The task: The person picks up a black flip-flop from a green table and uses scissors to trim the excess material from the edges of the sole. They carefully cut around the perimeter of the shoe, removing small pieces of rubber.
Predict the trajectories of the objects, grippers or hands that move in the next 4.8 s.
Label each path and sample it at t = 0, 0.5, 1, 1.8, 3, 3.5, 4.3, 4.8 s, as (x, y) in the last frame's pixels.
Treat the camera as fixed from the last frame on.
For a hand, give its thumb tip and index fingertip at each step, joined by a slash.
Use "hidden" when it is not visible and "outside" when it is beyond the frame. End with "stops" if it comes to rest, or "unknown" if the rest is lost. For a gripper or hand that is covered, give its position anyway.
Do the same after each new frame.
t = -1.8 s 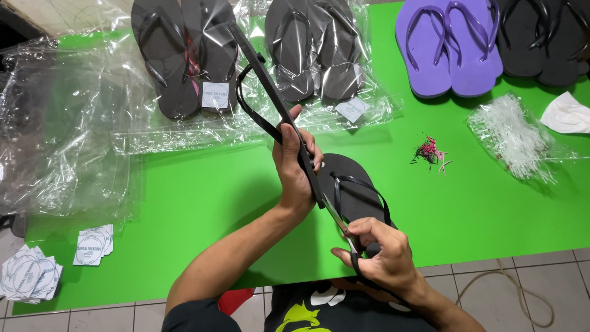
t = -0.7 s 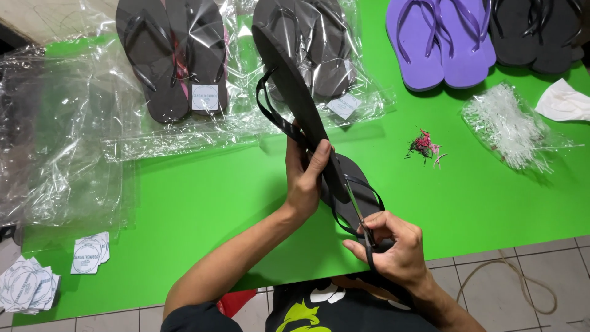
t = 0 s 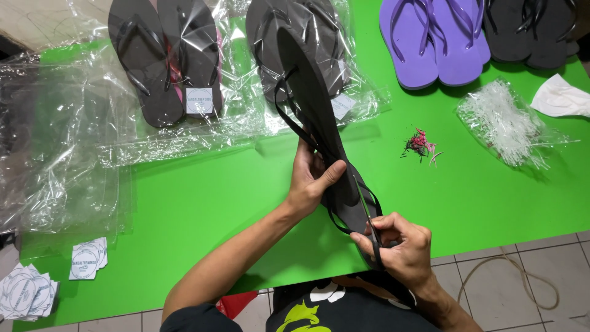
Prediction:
black flip-flop: (318, 116) (322, 117) (328, 120) (333, 125) (339, 130) (344, 133) (347, 136) (347, 138)
black-handled scissors: (369, 219) (371, 222) (373, 223) (373, 221) (375, 225) (381, 221) (375, 222) (375, 224)
left hand: (344, 162)/(328, 130) (346, 165)/(312, 120) (350, 169)/(317, 122) (355, 174)/(321, 125) (358, 181)/(328, 129) (361, 183)/(331, 131) (363, 185)/(340, 136) (361, 186)/(339, 133)
right hand: (354, 239)/(371, 230) (355, 246)/(376, 236) (355, 248)/(377, 236) (355, 245)/(377, 237) (356, 252)/(379, 237) (362, 245)/(385, 235) (355, 247)/(380, 234) (354, 251)/(380, 235)

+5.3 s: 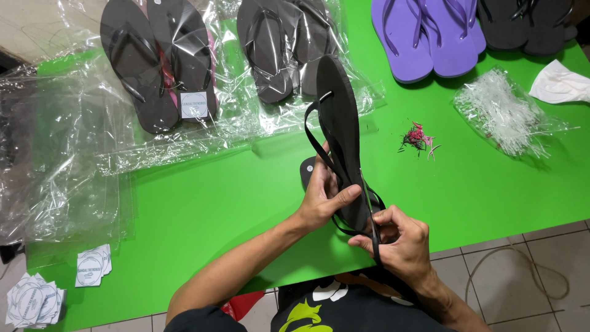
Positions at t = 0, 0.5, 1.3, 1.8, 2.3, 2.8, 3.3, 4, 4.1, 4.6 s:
black flip-flop: (344, 141) (335, 144) (332, 164) (331, 176) (334, 176) (339, 176) (339, 172) (342, 173) (343, 174) (350, 176)
black-handled scissors: (372, 218) (374, 219) (388, 225) (372, 224) (380, 223) (376, 222) (377, 219) stops
left hand: (358, 187)/(337, 136) (352, 185)/(339, 144) (339, 178)/(344, 171) (343, 183)/(328, 173) (345, 182)/(345, 173) (347, 186)/(354, 175) (346, 188)/(351, 180) (345, 192)/(350, 180) (346, 192)/(349, 182) (352, 191)/(363, 175)
right hand: (351, 244)/(376, 229) (354, 250)/(377, 228) (372, 262)/(386, 231) (356, 246)/(376, 227) (359, 243)/(378, 228) (364, 240)/(379, 225) (361, 243)/(380, 225) (360, 241)/(382, 224) (360, 236)/(380, 221) (376, 233)/(383, 218)

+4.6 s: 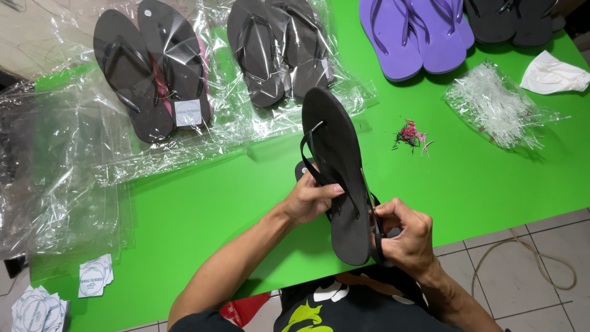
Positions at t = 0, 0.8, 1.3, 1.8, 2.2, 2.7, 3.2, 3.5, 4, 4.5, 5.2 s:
black flip-flop: (342, 176) (342, 205) (344, 205) (343, 203) (342, 203) (343, 204) (350, 199) (354, 198) (343, 219) stops
black-handled scissors: (373, 214) (370, 222) (374, 225) (372, 223) (375, 221) (375, 221) (392, 213) (392, 213) (383, 220) (374, 224) (374, 223)
left hand: (344, 191)/(355, 175) (339, 192)/(339, 182) (342, 192)/(348, 178) (341, 192)/(346, 176) (340, 192)/(346, 175) (343, 195)/(348, 176) (343, 187)/(348, 171) (340, 186)/(340, 176) (334, 194)/(332, 171) (336, 195)/(338, 182) (338, 197)/(341, 176)
right hand: (372, 232)/(378, 217) (368, 236)/(375, 226) (368, 243)/(377, 227) (364, 239)/(375, 225) (364, 239)/(378, 228) (367, 235)/(378, 224) (387, 252)/(378, 220) (378, 238)/(381, 229) (364, 244)/(381, 227) (361, 235)/(377, 223) (367, 233)/(377, 225)

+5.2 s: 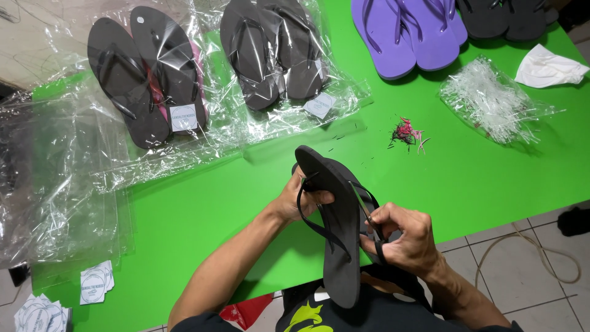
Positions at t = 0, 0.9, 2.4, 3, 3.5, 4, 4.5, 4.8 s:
black flip-flop: (339, 221) (339, 221) (360, 213) (343, 234) (345, 231) (344, 234) stops
black-handled scissors: (371, 222) (371, 219) (392, 205) (386, 219) (379, 224) (382, 224) (383, 224) (386, 219)
left hand: (334, 197)/(336, 176) (336, 197)/(341, 178) (357, 204)/(355, 162) (330, 187)/(334, 173) (333, 188)/(337, 173) (335, 186)/(338, 174) (336, 187)/(338, 176) (337, 187)/(341, 178)
right hand: (364, 232)/(374, 224) (362, 234)/(374, 222) (375, 221)/(381, 209) (367, 241)/(380, 225) (368, 234)/(376, 230) (368, 239)/(380, 233) (368, 236)/(382, 235) (368, 242)/(386, 232)

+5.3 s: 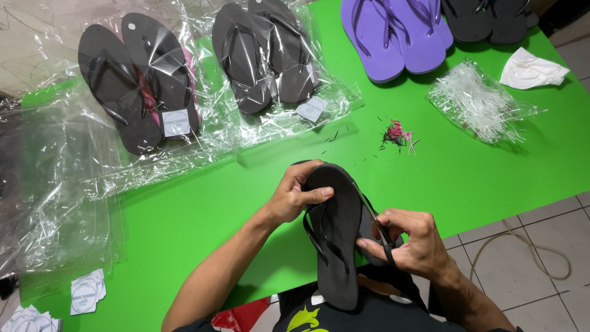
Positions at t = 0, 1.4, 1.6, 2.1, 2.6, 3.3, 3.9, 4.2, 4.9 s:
black flip-flop: (336, 234) (329, 237) (327, 237) (319, 226) (322, 228) (321, 197) (301, 191) (298, 186) (286, 176)
black-handled scissors: (378, 224) (375, 221) (375, 221) (397, 197) (392, 204) (432, 214) (390, 218) (377, 215) (368, 235)
left hand: (333, 191)/(335, 184) (333, 199)/(337, 189) (332, 200)/(338, 189) (338, 202)/(339, 194) (335, 227)/(340, 214) (371, 268)/(365, 228) (346, 223)/(334, 182) (345, 213)/(352, 207) (335, 204)/(326, 182)
right hand: (359, 243)/(376, 238) (358, 244)/(375, 237) (356, 239)/(373, 237) (371, 228)/(377, 202) (367, 241)/(371, 210) (388, 223)/(404, 216) (354, 235)/(371, 225) (344, 231)/(360, 223) (346, 264)/(363, 248)

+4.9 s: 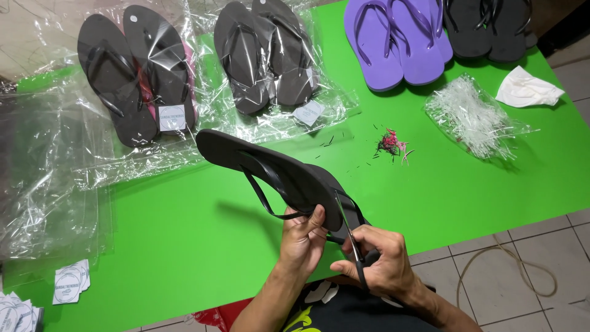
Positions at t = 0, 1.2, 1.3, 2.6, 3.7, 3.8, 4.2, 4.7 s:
black flip-flop: (277, 177) (291, 175) stops
black-handled scissors: (353, 241) (366, 240) (366, 240) (370, 246) (370, 245) stops
left hand: (323, 208)/(316, 185) (340, 216)/(331, 198) (339, 217)/(330, 201) (339, 224)/(329, 197) (336, 229)/(329, 209) stops
right hand: (329, 268)/(348, 253) (342, 266)/(370, 260) (341, 266)/(371, 262) (354, 282)/(366, 259) (352, 282)/(368, 260) (352, 279)/(370, 261) (351, 287)/(368, 260) (347, 277)/(366, 259)

